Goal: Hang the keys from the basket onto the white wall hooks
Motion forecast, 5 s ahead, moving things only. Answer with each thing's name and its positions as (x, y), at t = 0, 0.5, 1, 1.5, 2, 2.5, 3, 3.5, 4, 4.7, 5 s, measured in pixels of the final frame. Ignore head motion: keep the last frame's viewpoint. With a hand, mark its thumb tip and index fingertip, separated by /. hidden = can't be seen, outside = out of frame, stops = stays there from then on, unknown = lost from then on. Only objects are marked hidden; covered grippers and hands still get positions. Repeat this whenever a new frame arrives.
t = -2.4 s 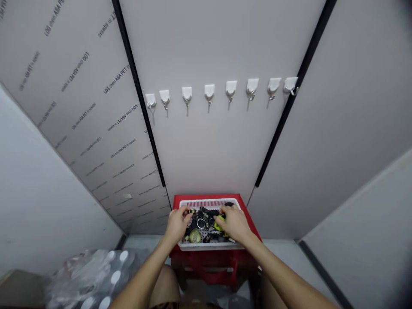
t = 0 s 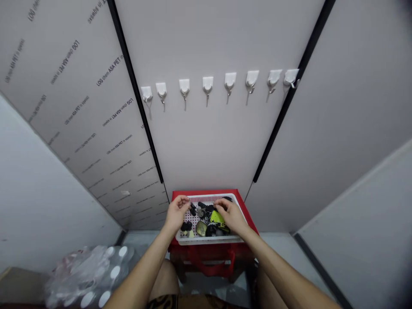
black-headed keys on a small ring: (192, 209) (198, 207) (184, 200) (148, 112) (153, 122) stops
brass key bunch with round fob: (202, 227) (202, 227) (202, 227) (202, 227) (202, 227) (202, 227) (202, 227) (202, 227) (193, 233) (193, 192) (175, 147)
left hand: (190, 204)/(189, 202) (191, 200)/(188, 196) (183, 185)/(182, 179) (136, 111)/(137, 105) (143, 127)/(143, 117) (194, 218)/(198, 213) (202, 222)/(203, 212) (194, 197)/(197, 196) (202, 219)/(205, 219) (192, 179)/(192, 178) (165, 135)/(165, 131)
right hand: (216, 206)/(213, 207) (202, 211)/(195, 205) (187, 190)/(188, 194) (146, 102)/(144, 104) (153, 112)/(152, 113) (209, 213)/(206, 211) (218, 224)/(217, 215) (207, 218)/(204, 215) unknown

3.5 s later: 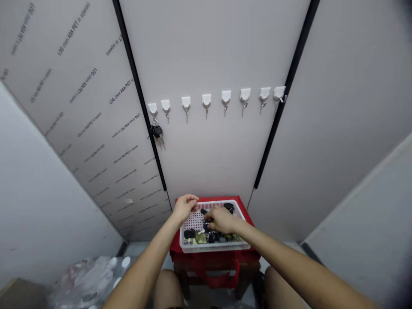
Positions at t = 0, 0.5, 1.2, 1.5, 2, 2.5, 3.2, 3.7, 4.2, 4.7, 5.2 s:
brass key bunch with round fob: (201, 237) (199, 236) (198, 196) (181, 157) (171, 133) stops
black car fob with leather strap: hidden hidden hidden hidden hidden (202, 221) (205, 213) (205, 199) (198, 170) (189, 141) (189, 140)
left hand: (197, 203)/(200, 202) (205, 225)/(208, 225) (195, 185)/(195, 185) (170, 146)/(170, 142) (161, 135)/(167, 127) (195, 218)/(199, 212) (205, 228)/(208, 227) (205, 214)/(205, 205) (199, 173)/(201, 170) (190, 142)/(193, 144) (197, 185)/(198, 179)

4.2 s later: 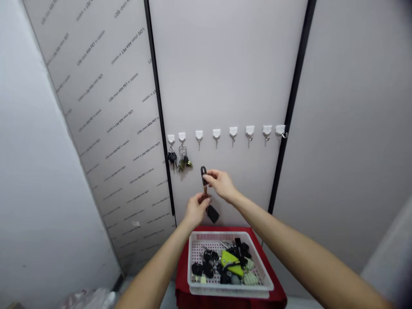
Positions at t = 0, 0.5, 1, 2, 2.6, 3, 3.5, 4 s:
black car fob with leather strap: (208, 196) (200, 167) stops
keychain with neon green tag and black strap: (232, 263) (232, 263) (232, 263) (234, 246) (228, 246) (230, 230) (228, 180) (223, 179)
left hand: (209, 199)/(211, 197) (202, 170)/(204, 171) (207, 211)/(208, 206) (232, 260)/(231, 243) (219, 232)/(223, 233) (217, 196)/(216, 193) (224, 176)/(224, 173) (222, 175)/(223, 172)
right hand: (205, 177)/(203, 178) (198, 148)/(197, 151) (219, 210)/(216, 210) (232, 224)/(235, 232) (227, 233)/(224, 230) (222, 206)/(218, 206) (220, 153)/(221, 156) (218, 152)/(219, 156)

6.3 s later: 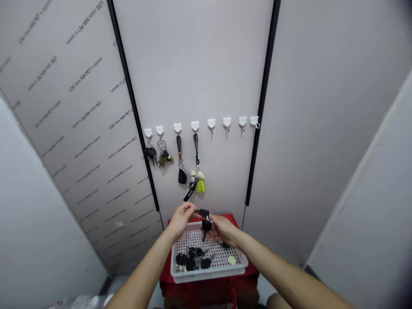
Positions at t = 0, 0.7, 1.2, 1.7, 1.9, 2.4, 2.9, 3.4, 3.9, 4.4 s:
black keys on a silver clip: (205, 221) (212, 197) (212, 153) stops
cluster of black-headed keys: (224, 238) (224, 238) (224, 238) (224, 238) (225, 239) (216, 234) (213, 217) (207, 209) (216, 192) (228, 135)
left hand: (197, 208)/(195, 210) (200, 200)/(201, 198) (211, 165)/(213, 156) (206, 218)/(209, 211) (209, 246)/(212, 239) (210, 233)/(213, 228) (212, 217)/(214, 217) (207, 209)/(203, 195) (209, 196)/(207, 185) (230, 155)/(230, 141)
right hand: (206, 214)/(205, 222) (211, 184)/(212, 183) (212, 136)/(213, 135) (220, 209)/(217, 207) (228, 239)/(222, 236) (217, 234)/(213, 228) (212, 211)/(211, 207) (219, 205)/(217, 204) (222, 187)/(221, 191) (232, 129)/(229, 130)

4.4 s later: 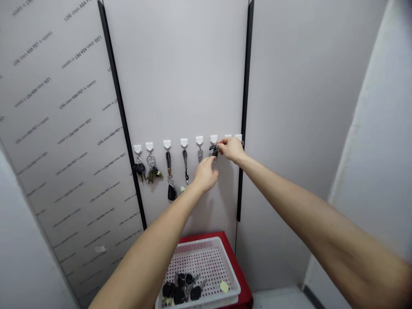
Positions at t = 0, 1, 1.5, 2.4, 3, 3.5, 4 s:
black and silver keys on a large ring: (185, 280) (186, 275) (211, 215) (228, 159) stops
keys with broad black heads: (189, 294) (189, 294) (189, 294) (189, 294) (180, 293) (195, 270) (196, 266)
left hand: (216, 172)/(216, 158) (181, 269)/(186, 272) (209, 223)/(211, 214) (207, 224)/(209, 212) (174, 284)/(178, 284) (168, 284)/(176, 281) (173, 275)/(181, 270)
right hand: (218, 146)/(216, 147) (195, 272)/(191, 273) (212, 206)/(214, 207) (237, 159)/(234, 155) (186, 300)/(183, 287) (194, 270)/(192, 262) (202, 267)/(201, 270)

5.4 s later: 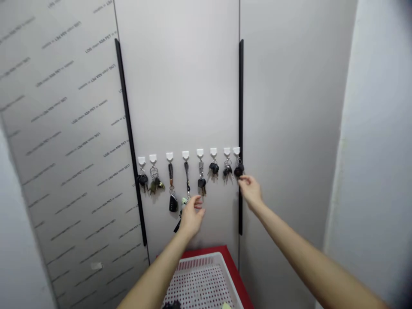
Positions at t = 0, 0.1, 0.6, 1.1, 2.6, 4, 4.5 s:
black-headed keys on a small ring: (142, 180) (142, 180) (142, 180) (142, 180) (136, 164) hidden hidden
brass key bunch with round fob: (156, 183) (156, 183) (156, 183) (156, 183) (152, 180) (197, 272) (197, 272)
black car fob with leather strap: (172, 188) (172, 188) (172, 188) (169, 187) (155, 173) (213, 281) (213, 281)
black keys on a silver clip: (202, 180) (202, 180) (202, 180) (202, 180) (202, 180) (201, 179) (196, 187)
left hand: (201, 210)/(200, 198) (192, 209)/(188, 198) (178, 198)/(156, 171) (152, 185)/(130, 175) (137, 162)/(136, 160) (192, 185)/(191, 185) (192, 174)/(193, 180)
right hand: (236, 183)/(231, 178) (219, 202)/(215, 192) (182, 196)/(195, 165) (168, 184)/(171, 180) (147, 161)/(149, 162) (199, 174)/(201, 173) (197, 177)/(196, 180)

